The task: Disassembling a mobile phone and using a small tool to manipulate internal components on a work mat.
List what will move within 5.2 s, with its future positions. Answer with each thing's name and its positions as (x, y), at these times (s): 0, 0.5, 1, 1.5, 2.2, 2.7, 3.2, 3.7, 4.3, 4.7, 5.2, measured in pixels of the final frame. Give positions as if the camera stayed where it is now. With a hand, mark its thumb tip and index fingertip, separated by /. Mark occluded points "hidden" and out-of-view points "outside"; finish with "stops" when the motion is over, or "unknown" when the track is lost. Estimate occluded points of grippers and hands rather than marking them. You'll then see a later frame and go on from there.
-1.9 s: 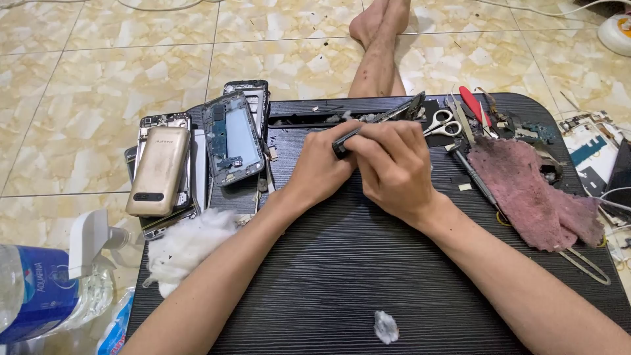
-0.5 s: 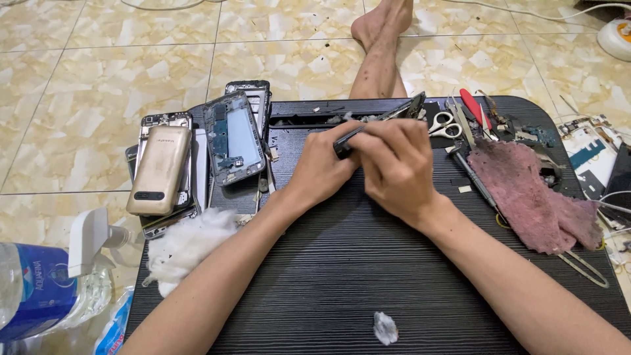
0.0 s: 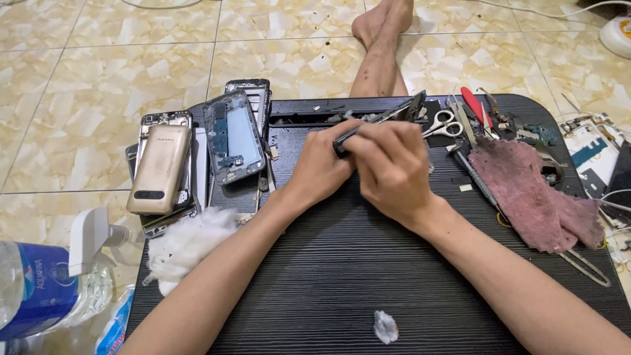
right hand: (354, 140)/(343, 142) (357, 140)/(344, 141) (357, 139)/(345, 139) (359, 141)/(350, 141) (364, 136)/(351, 137) (361, 137)/(349, 136) (368, 132)/(353, 131) (362, 135)/(348, 135) (366, 133)/(352, 133) (360, 139)/(345, 138) (359, 137)/(347, 138)

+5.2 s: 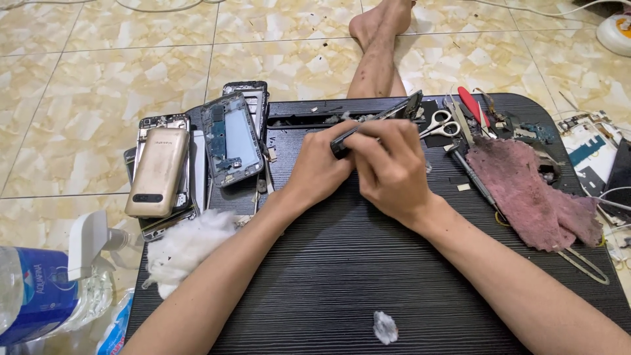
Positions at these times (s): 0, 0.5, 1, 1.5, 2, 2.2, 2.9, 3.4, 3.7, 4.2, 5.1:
grey phone mid-frame: (380, 116) (380, 114) (380, 115) (381, 117) (380, 116) (379, 117) (380, 116) (380, 116) (381, 118) (361, 104) (368, 134)
left hand: (352, 152)/(367, 125) (352, 152)/(366, 128) (352, 153)/(368, 126) (351, 153)/(366, 127) (354, 154)/(369, 124) (351, 152)/(369, 124) (355, 149)/(366, 129) (354, 151)/(368, 127) (355, 154)/(367, 126) (350, 136)/(357, 113) (369, 146)/(336, 109)
right hand: (355, 138)/(344, 139) (361, 133)/(349, 133) (358, 138)/(346, 138) (355, 140)/(344, 142) (354, 138)/(342, 141) (352, 140)/(340, 142) (359, 135)/(349, 135) (357, 136)/(345, 138) (359, 137)/(348, 138) (381, 129)/(368, 132) (410, 145)/(410, 158)

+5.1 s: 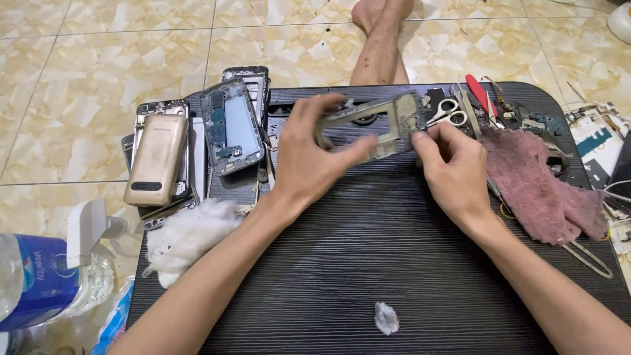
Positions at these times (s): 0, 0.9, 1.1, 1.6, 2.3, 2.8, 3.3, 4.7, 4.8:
grey phone mid-frame: (375, 126) (382, 159) (374, 161) (389, 158) (390, 157) (390, 156) (388, 159) (361, 178) (361, 178)
metal tweezers: (270, 176) (270, 176) (270, 176) (264, 195) (272, 109) (227, 157) (222, 206) (308, 135) (318, 125)
large white cotton wad: (187, 237) (187, 237) (187, 237) (187, 237) (187, 237) (187, 237) (187, 237) (216, 174) (216, 175)
small white cotton tuft: hidden hidden hidden hidden hidden hidden hidden (290, 143) (299, 133)
left hand: (376, 138)/(342, 99) (387, 191)/(362, 132) (387, 187)/(365, 136) (385, 193)/(375, 129) (376, 187)/(368, 134) (382, 190)/(369, 131) (376, 191)/(367, 143) (312, 177)/(316, 172) (313, 178)/(315, 173)
right hand: (417, 137)/(417, 151) (441, 117)/(441, 111) (400, 129)/(398, 127) (272, 172)/(291, 178) (286, 132)/(294, 127) (258, 159)/(260, 148) (245, 196)/(235, 187) (330, 131)/(326, 129) (337, 124)/(333, 123)

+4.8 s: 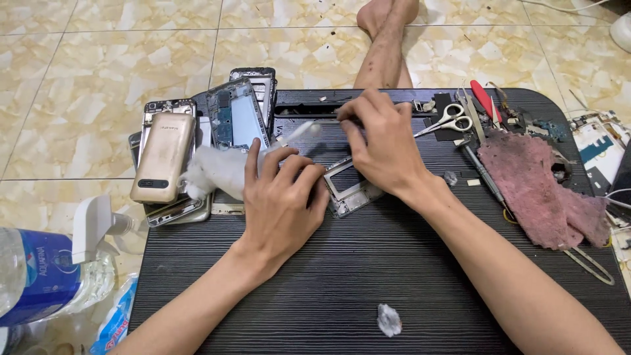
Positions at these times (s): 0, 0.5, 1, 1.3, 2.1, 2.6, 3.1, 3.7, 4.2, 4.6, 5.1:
metal tweezers: (330, 121) (385, 101) (386, 112) (384, 111) (382, 120) (380, 116) (381, 114) (380, 113) (390, 110) (381, 112) (383, 115)
small white cotton tuft: (306, 131) (351, 106) (371, 117) (359, 116) (353, 116) (362, 118) (358, 112) (362, 113) stops
left hand: (319, 176)/(322, 170) (352, 156)/(365, 145) (374, 127)/(364, 100) (362, 120)/(365, 102) (345, 110)/(351, 89) (358, 122)/(366, 94) (355, 116)/(357, 101) (361, 119)/(359, 96) (355, 113)/(362, 104) (359, 112)/(363, 101) (360, 116)/(364, 103)
right hand: (344, 123)/(340, 122) (398, 105)/(399, 102) (400, 113)/(397, 111) (398, 115)/(397, 109) (394, 121)/(391, 119) (394, 117)/(390, 114) (396, 116)/(393, 110) (393, 116)/(391, 112) (404, 115)/(401, 112) (397, 115)/(392, 111) (396, 116)/(391, 114)

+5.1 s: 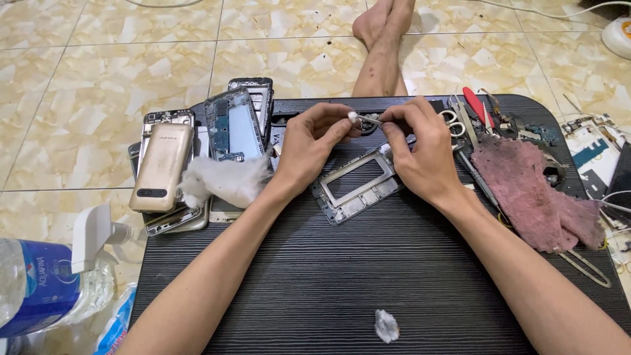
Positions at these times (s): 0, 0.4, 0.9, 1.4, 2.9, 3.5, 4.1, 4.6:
metal tweezers: (373, 120) (372, 120) (369, 119) (370, 122) (199, 162) (163, 174) (154, 178) (154, 180)
small white cotton tuft: (353, 117) (350, 117) (348, 114) (355, 119) (164, 146) (129, 158) (123, 164) (123, 166)
clear spray bottle with white trigger: (100, 248) (100, 248) (100, 248) (100, 248) (100, 248) (117, 241) (116, 199) (114, 202)
left hand: (350, 122)/(353, 110) (350, 119)/(351, 111) (351, 120)/(348, 110) (354, 122)/(354, 112) (98, 187)/(86, 162) (80, 210)/(93, 205) (144, 209)/(83, 192) (144, 194)/(87, 205)
right hand: (385, 121)/(380, 120) (389, 122)/(381, 120) (385, 123)/(377, 117) (382, 125)/(375, 119) (217, 175)/(202, 174) (183, 187)/(173, 184) (175, 188)/(166, 187) (173, 189)/(166, 188)

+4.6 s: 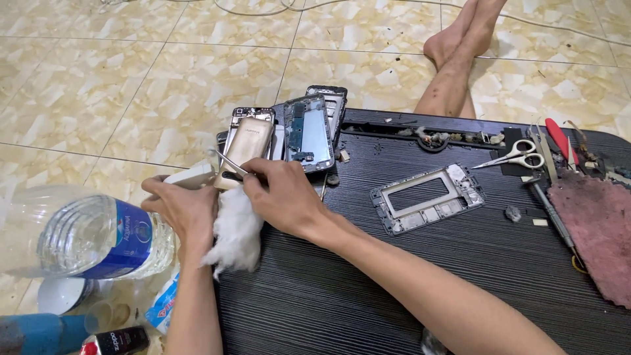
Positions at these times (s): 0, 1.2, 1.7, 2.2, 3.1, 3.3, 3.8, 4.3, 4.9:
grey phone mid-frame: (427, 199) (427, 199) (427, 199) (427, 199) (427, 199) (427, 199) (427, 199) (427, 199) (445, 184)
metal tweezers: (234, 166) (219, 168) (218, 169) (216, 169) (222, 166) (232, 164) (248, 158) (420, 134) (474, 132)
small white cotton tuft: (211, 150) (204, 155) (203, 155) (202, 155) (206, 152) (216, 146) (229, 142) (400, 113) (459, 106)
clear spray bottle with white trigger: (189, 181) (178, 171) (178, 171) (176, 171) (180, 175) (187, 178) stops
left hand: (213, 177)/(167, 181) (209, 163)/(149, 149) (204, 173)/(152, 152) (206, 167)/(149, 151) (217, 169)/(155, 160) (213, 185)/(160, 166) (187, 175)/(140, 152) (392, 155)/(391, 131) (444, 213)/(421, 162)
right hand: (250, 176)/(240, 175) (234, 183)/(222, 183) (234, 185)/(219, 184) (231, 183)/(216, 182) (236, 181)/(224, 179) (246, 178)/(234, 175) (266, 176)/(252, 181) (435, 151)/(420, 139) (489, 155)/(472, 143)

